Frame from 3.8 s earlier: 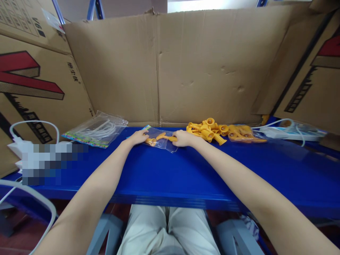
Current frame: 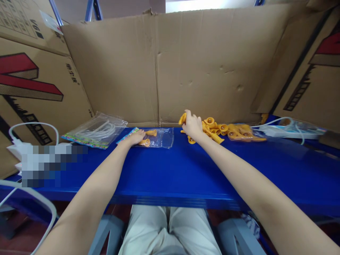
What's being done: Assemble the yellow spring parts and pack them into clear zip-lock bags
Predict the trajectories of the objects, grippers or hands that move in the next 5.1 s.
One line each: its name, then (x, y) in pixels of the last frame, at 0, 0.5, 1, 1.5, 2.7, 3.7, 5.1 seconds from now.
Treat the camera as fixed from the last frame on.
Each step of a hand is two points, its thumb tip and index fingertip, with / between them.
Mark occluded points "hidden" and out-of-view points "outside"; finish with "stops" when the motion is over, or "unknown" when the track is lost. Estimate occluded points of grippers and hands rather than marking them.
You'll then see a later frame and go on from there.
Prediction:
yellow horn-shaped plastic part: (184, 118) (168, 131) (167, 135) (168, 136) (167, 135) (157, 133) (156, 135)
right hand: (187, 123)/(185, 112) (175, 131)/(174, 125) (175, 136)/(173, 133) (176, 137)/(172, 135) (173, 137)/(172, 137) (166, 139)/(163, 136) (169, 140)/(165, 132)

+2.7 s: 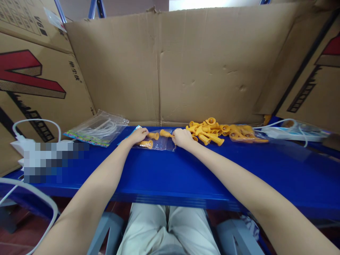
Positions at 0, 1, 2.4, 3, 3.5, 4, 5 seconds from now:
yellow horn-shaped plastic part: (168, 135) (159, 132) (158, 134) (158, 133) (154, 133) stops
yellow horn-shaped plastic part: hidden hidden hidden hidden hidden (189, 128) (187, 117)
left hand: (147, 132)/(149, 136) (142, 128)/(143, 129) (149, 132)/(148, 130) (151, 132)/(150, 129) (147, 131)/(146, 128) stops
right hand: (174, 137)/(174, 136) (167, 138)/(164, 136) (170, 139)/(166, 131) (171, 138)/(164, 129) (186, 125)/(185, 122) (186, 133)/(190, 129) (186, 114)/(188, 102)

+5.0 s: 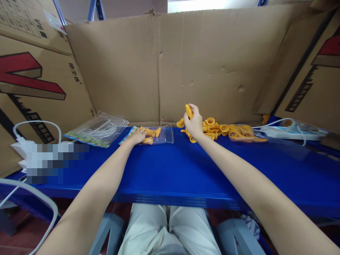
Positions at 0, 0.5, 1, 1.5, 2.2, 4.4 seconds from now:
yellow horn-shaped plastic part: (186, 117) (170, 134) (170, 133) (178, 132) (176, 133) (161, 142)
left hand: (145, 131)/(144, 128) (148, 132)/(147, 129) (148, 131)/(147, 128) (169, 137)/(172, 140) (170, 134)/(167, 134) unknown
right hand: (186, 115)/(188, 103) (176, 128)/(175, 125) (175, 128)/(175, 127) (183, 125)/(183, 123) (181, 124)/(181, 123) (167, 137)/(170, 133)

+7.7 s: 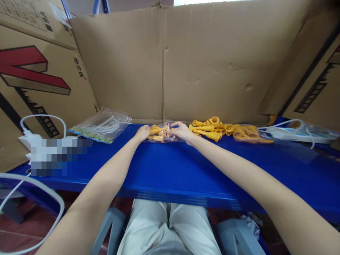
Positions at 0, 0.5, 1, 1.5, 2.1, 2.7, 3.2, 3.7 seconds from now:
right hand: (165, 131)/(169, 126) (176, 129)/(171, 130) (166, 134)/(165, 129) (169, 133)/(162, 131) (165, 137)/(161, 135) (165, 140)/(160, 133) (166, 136)/(158, 131) (171, 138)/(166, 138)

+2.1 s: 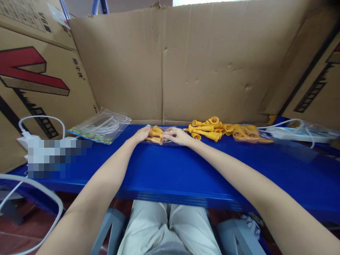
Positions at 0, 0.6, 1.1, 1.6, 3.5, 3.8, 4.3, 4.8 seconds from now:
right hand: (164, 137)/(161, 136) (164, 140)/(160, 133) (165, 136)/(157, 131) (171, 138)/(166, 139) (167, 136)/(165, 134) (167, 134)/(165, 134) (181, 125)/(180, 125) (190, 128)/(189, 128)

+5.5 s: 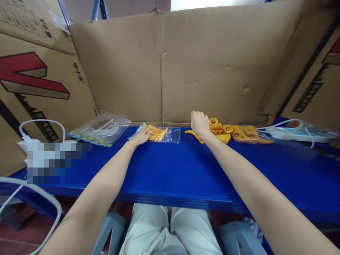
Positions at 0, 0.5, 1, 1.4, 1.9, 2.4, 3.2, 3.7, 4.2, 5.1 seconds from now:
clear zip-lock bag with colorful header: (157, 134) (157, 134) (161, 135) (161, 135) (162, 136) (163, 135) (162, 136) (162, 135) (161, 139) (164, 143)
yellow horn-shaped plastic part: (193, 118) (185, 125) (177, 131) (176, 133) (170, 136) (167, 137) hidden hidden hidden hidden
left hand: (150, 130)/(152, 128) (150, 131)/(151, 129) (154, 128)/(156, 129) (153, 128)/(155, 127) (153, 127)/(156, 127) (156, 126)/(158, 127) (153, 129)/(156, 126) stops
right hand: (193, 118)/(191, 116) (190, 115)/(192, 112) (187, 126)/(187, 125) (181, 132)/(181, 129) (175, 136)/(173, 132) (173, 139)/(173, 138) (173, 138)/(173, 134) (173, 128)/(174, 134) (180, 132)/(181, 134) (180, 132)/(182, 130)

